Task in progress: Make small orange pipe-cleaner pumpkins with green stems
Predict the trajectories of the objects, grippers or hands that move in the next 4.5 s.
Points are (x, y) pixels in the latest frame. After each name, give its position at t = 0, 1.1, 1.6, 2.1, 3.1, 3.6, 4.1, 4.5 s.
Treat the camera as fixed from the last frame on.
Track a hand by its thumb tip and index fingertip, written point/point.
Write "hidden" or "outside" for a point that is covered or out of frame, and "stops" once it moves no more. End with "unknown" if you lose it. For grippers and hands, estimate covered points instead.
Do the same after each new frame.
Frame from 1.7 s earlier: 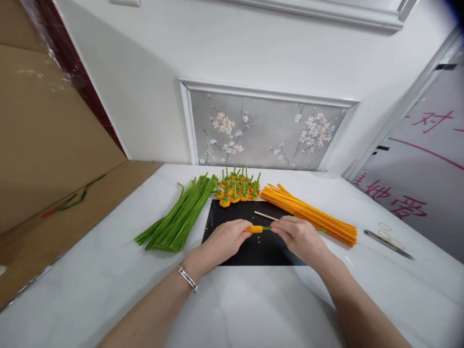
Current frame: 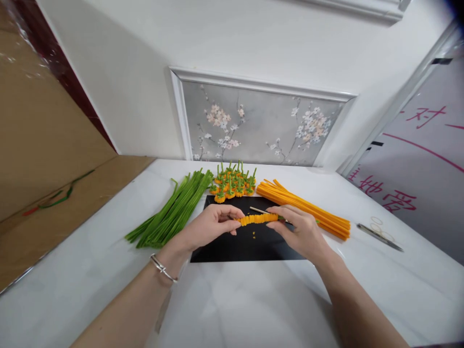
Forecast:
orange pipe-cleaner coil on a green stem: (258, 218) (255, 219) (257, 215) (259, 212) (253, 205) (243, 196) stops
left hand: (243, 224)/(245, 221) (245, 221)/(250, 230) (252, 222)/(256, 229) (256, 223)/(260, 226) (249, 219)/(251, 213) (245, 216)/(244, 208) (244, 215)/(240, 207) (249, 218)/(246, 210)
right hand: (271, 221)/(267, 212) (278, 214)/(270, 212) (269, 221)/(266, 212) (261, 226)/(255, 233) (282, 213)/(278, 213) (264, 231)/(263, 236) (266, 231)/(266, 237) (262, 230)/(259, 236)

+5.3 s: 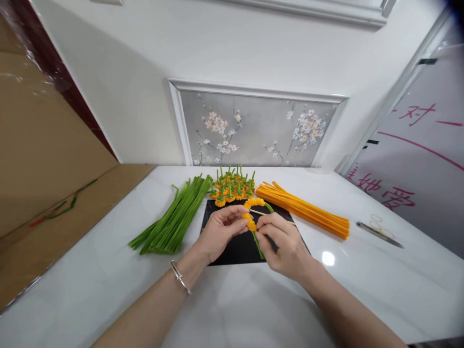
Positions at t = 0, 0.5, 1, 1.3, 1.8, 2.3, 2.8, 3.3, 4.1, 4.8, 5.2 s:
orange pipe-cleaner coil on a green stem: (249, 205) (251, 205) (250, 203) (248, 202) (248, 209) (252, 229) (254, 232) (256, 221) (256, 223) (261, 235) (255, 226)
left hand: (250, 221)/(247, 212) (247, 213)/(246, 210) (246, 213)/(240, 195) (245, 211)/(240, 199) (240, 211)/(243, 192) (252, 231)/(258, 233) (258, 244)/(266, 225) (255, 225)/(256, 220) (253, 227)/(259, 221) (257, 235)/(261, 233) (251, 226)/(256, 222)
right hand: (262, 234)/(257, 241) (261, 234)/(256, 240) (258, 233)/(253, 234) (259, 233)/(252, 236) (266, 226)/(265, 232) (272, 236)/(276, 245) (271, 231)/(271, 237) (279, 225)/(276, 220) (276, 224)/(273, 215) (268, 240)/(264, 220) (267, 233)/(259, 224)

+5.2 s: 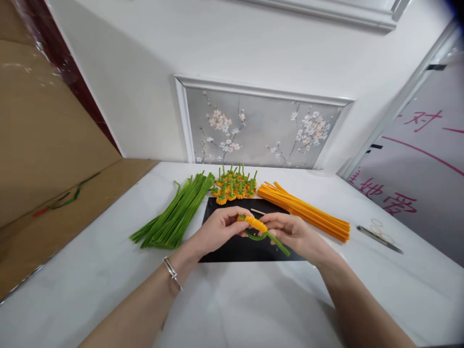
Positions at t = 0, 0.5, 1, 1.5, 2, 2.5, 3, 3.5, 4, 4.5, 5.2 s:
orange pipe-cleaner coil on a green stem: (256, 224) (251, 220) (264, 239) (259, 246) (252, 233) (250, 228) (253, 222) (252, 223) (252, 221) (253, 224) (256, 218)
left hand: (252, 224)/(257, 221) (254, 217)/(252, 216) (264, 227)/(263, 234) (267, 236)/(259, 240) (258, 225)/(263, 231) (250, 219)/(258, 222) (254, 213)/(253, 213) (263, 230)/(264, 214) (256, 231)/(255, 207) (261, 236)/(264, 214) (254, 216)/(256, 213)
right hand: (268, 231)/(260, 223) (254, 234)/(247, 229) (257, 223)/(261, 229) (276, 210)/(277, 218) (294, 202)/(294, 208) (262, 224)/(257, 225) (257, 228)/(257, 210) (265, 223)/(255, 222) (262, 226)/(259, 219) (261, 225)/(261, 222) (265, 221)/(258, 221)

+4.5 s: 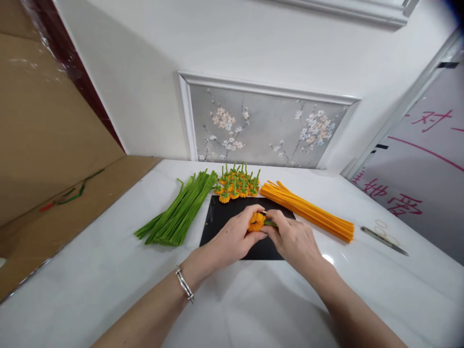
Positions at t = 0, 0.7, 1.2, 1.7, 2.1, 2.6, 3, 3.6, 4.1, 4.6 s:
orange pipe-cleaner coil on a green stem: (257, 222) (259, 216) (264, 215) (265, 215) (259, 224) (249, 239) (246, 235) (252, 231) (254, 227) (263, 217)
left hand: (264, 234)/(267, 212) (258, 214)/(260, 211) (257, 211)/(261, 204) (251, 213)/(260, 209) (248, 207)/(257, 215) (261, 233)/(255, 241) (257, 224)/(258, 236) (259, 215)/(258, 226) (261, 216)/(261, 216) (260, 222)/(260, 213)
right hand: (264, 223)/(265, 220) (269, 219)/(261, 220) (273, 214)/(278, 232) (272, 213)/(272, 226) (266, 221)/(271, 234) (263, 231)/(263, 237) (270, 227)/(270, 233) (256, 235)/(251, 221) (261, 228)/(256, 223) (275, 217)/(269, 216)

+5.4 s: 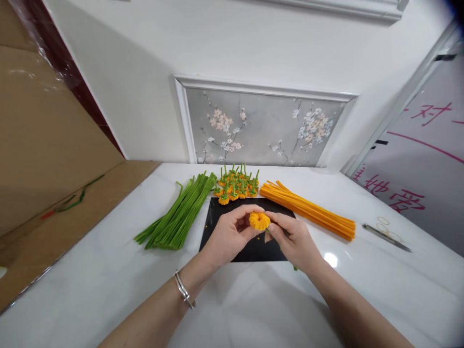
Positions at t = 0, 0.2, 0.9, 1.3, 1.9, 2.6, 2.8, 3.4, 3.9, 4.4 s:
orange pipe-cleaner coil on a green stem: (260, 221) (262, 221) (257, 221) (257, 226) (253, 222) (260, 236) (261, 235) (256, 229) (252, 225) (251, 224)
left hand: (265, 227)/(265, 213) (265, 231)/(263, 200) (256, 222)/(269, 213) (261, 221)/(262, 222) (256, 218)/(263, 213) (269, 234)/(271, 243) (269, 231)/(278, 234) (265, 221)/(270, 228) (259, 214)/(261, 219) (257, 213)/(258, 218)
right hand: (269, 225)/(258, 216) (275, 223)/(262, 209) (272, 224)/(263, 221) (271, 224)/(261, 224) (272, 224)/(258, 224) (264, 231)/(255, 230) (265, 228)/(262, 233) (265, 224)/(260, 228) (260, 235)/(254, 238) (256, 239)/(248, 244)

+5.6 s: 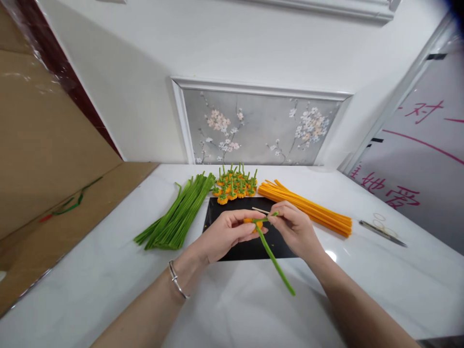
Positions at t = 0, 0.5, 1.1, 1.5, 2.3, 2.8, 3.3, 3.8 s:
left hand: (261, 228)/(267, 219) (259, 215)/(259, 220) (255, 213)/(255, 219) (257, 214)/(258, 220) (255, 214)/(252, 218) (262, 221)/(263, 204) (260, 222)/(263, 215) (255, 219)/(265, 213)
right hand: (271, 217)/(270, 224) (270, 217)/(268, 224) (260, 234)/(250, 240) (260, 237)/(248, 244) (261, 222)/(260, 218) (266, 219)/(262, 212) (266, 221)/(263, 214) (265, 223)/(259, 220)

